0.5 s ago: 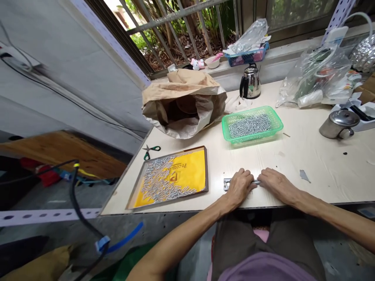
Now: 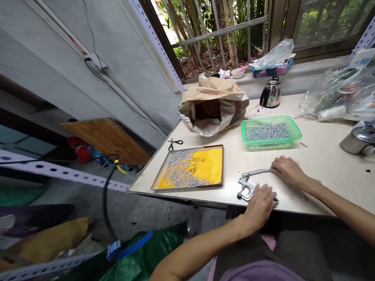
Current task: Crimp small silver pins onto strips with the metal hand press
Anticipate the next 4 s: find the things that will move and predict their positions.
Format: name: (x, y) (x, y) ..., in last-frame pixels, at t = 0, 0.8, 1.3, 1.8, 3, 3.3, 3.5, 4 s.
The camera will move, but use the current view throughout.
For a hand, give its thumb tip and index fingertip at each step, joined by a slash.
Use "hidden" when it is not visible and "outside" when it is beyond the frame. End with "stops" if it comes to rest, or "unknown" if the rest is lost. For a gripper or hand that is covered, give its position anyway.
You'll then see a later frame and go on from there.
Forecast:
metal hand press pliers: (248, 184) (248, 186) (249, 184) (250, 187) (251, 188) (252, 189) (257, 188) (262, 188)
left hand: (276, 202)/(278, 194) (217, 175)/(220, 177) (192, 164)/(195, 168) (245, 190)/(242, 193) (248, 195)/(241, 200) (242, 194)/(240, 199) (254, 194)/(254, 184) (269, 201)/(266, 185)
right hand: (273, 168)/(273, 170) (250, 148)/(246, 152) (264, 189)/(265, 192) (275, 193)/(269, 201) (266, 198)/(259, 172) (268, 196)/(260, 176) (268, 195)/(258, 176) (273, 198)/(272, 187)

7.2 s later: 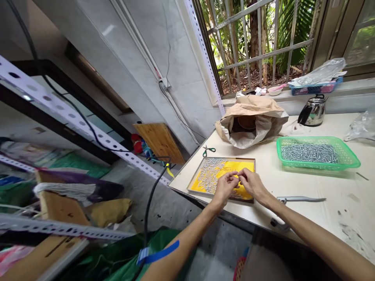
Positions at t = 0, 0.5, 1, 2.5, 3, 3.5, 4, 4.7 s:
metal hand press pliers: (285, 212) (285, 212) (290, 215) (291, 215) (288, 216) (295, 216) (305, 217) (293, 212)
small silver pin: (237, 176) (252, 191) (278, 213) (280, 223) (281, 223) hidden hidden hidden
left hand: (241, 178)/(238, 173) (255, 193)/(253, 192) (283, 214)/(270, 219) (290, 231)/(275, 227) (293, 232)/(274, 226) (290, 223)/(284, 211) (307, 235)/(307, 205) (312, 231)/(305, 220)
right hand: (240, 175)/(237, 178) (254, 194)/(244, 190) (310, 228)/(301, 220) (318, 230)/(315, 238) (308, 233)/(296, 195) (311, 229)/(300, 203) (319, 237)/(309, 209) (314, 229)/(316, 224)

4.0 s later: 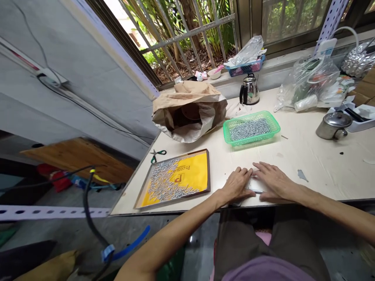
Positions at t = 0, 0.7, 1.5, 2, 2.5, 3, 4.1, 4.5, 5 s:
metal hand press pliers: (250, 184) (240, 185) (234, 186) (231, 187) (227, 188) (232, 187) (235, 187) stops
left hand: (254, 197)/(253, 173) (257, 192)/(252, 186) (260, 199)/(261, 199) (250, 204)/(254, 198) (166, 175)/(168, 178) (171, 172)/(175, 173) (229, 195)/(227, 200) (231, 199)/(226, 203) (229, 197)/(225, 204)
right hand: (262, 194)/(254, 176) (259, 190)/(259, 185) (260, 169)/(260, 169) (223, 186)/(226, 191) (235, 127)/(235, 122) (243, 189)/(246, 191) (250, 187)/(251, 194) (252, 193)/(244, 172) (253, 193)/(247, 175)

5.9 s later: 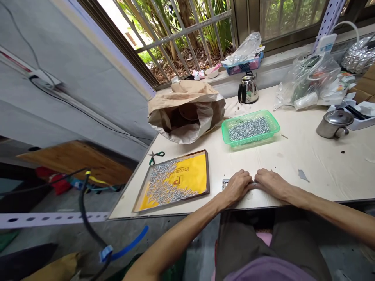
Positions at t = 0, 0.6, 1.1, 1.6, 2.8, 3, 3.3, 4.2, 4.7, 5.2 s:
metal hand press pliers: (238, 185) (233, 187) (232, 187) (227, 189) (234, 189) (235, 190) (236, 190) (243, 188) (246, 187) (237, 184)
left hand: (257, 187)/(251, 187) (260, 200)/(263, 195) (253, 219)/(258, 216) (167, 174)/(168, 177) (229, 194)/(229, 195) (231, 195)/(230, 197) (234, 200)/(231, 204) (250, 198)/(250, 182) (255, 197)/(251, 184) (254, 189)/(253, 183)
right hand: (255, 186)/(258, 186) (257, 167)/(257, 168) (225, 187)/(226, 193) (234, 129)/(234, 124) (255, 190)/(252, 199) (255, 190)/(253, 199) (253, 193)/(252, 195) (256, 193)/(245, 173) (262, 194)/(257, 184) (258, 187)/(255, 181)

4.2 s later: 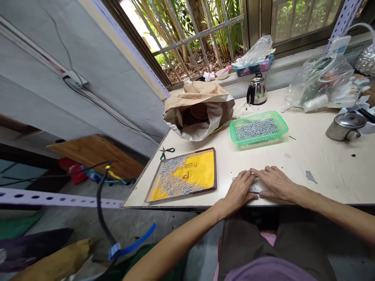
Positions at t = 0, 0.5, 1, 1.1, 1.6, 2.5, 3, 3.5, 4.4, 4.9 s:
metal hand press pliers: (250, 186) (252, 184) (243, 182) (241, 181) (241, 188) (240, 187) (242, 186) (244, 188) (244, 188) (252, 186)
left hand: (256, 195)/(256, 180) (261, 194)/(257, 182) (260, 187)/(260, 181) (261, 191)/(263, 184) (270, 205)/(271, 194) (190, 182)/(193, 184) (231, 189)/(231, 190) (241, 193)/(238, 197) (243, 196)/(236, 201) (258, 194)/(258, 179)
right hand: (262, 191)/(252, 171) (268, 193)/(264, 182) (264, 185)/(262, 179) (265, 186)/(262, 176) (242, 178)/(241, 181) (247, 180)/(250, 181) (263, 189)/(262, 196) (266, 190)/(262, 198) (261, 192)/(251, 169) (262, 192)/(253, 172)

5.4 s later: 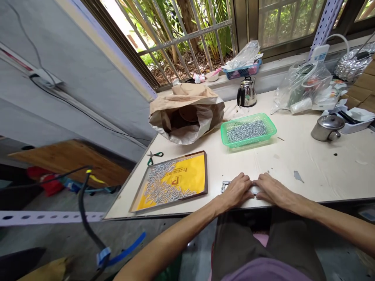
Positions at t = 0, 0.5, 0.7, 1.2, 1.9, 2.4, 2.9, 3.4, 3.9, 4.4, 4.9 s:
metal hand press pliers: (238, 187) (233, 183) (231, 190) (233, 190) (231, 191) (233, 192) (233, 192) (233, 192) (233, 190) (236, 190) (239, 186)
left hand: (256, 195)/(252, 189) (255, 192)/(254, 184) (259, 200)/(260, 194) (257, 204)/(262, 198) (178, 185)/(178, 187) (223, 194)/(224, 197) (225, 198)/(225, 203) (225, 200)/(221, 205) (225, 200)/(223, 206) (232, 195)/(231, 191) (253, 198)/(253, 179)
right hand: (257, 192)/(255, 189) (257, 192)/(253, 178) (255, 173)/(254, 172) (224, 196)/(228, 199) (240, 154)/(237, 153) (248, 194)/(249, 200) (248, 195)/(248, 199) (248, 195)/(248, 198) (251, 197)/(242, 172) (250, 194)/(239, 177) (258, 196)/(255, 183)

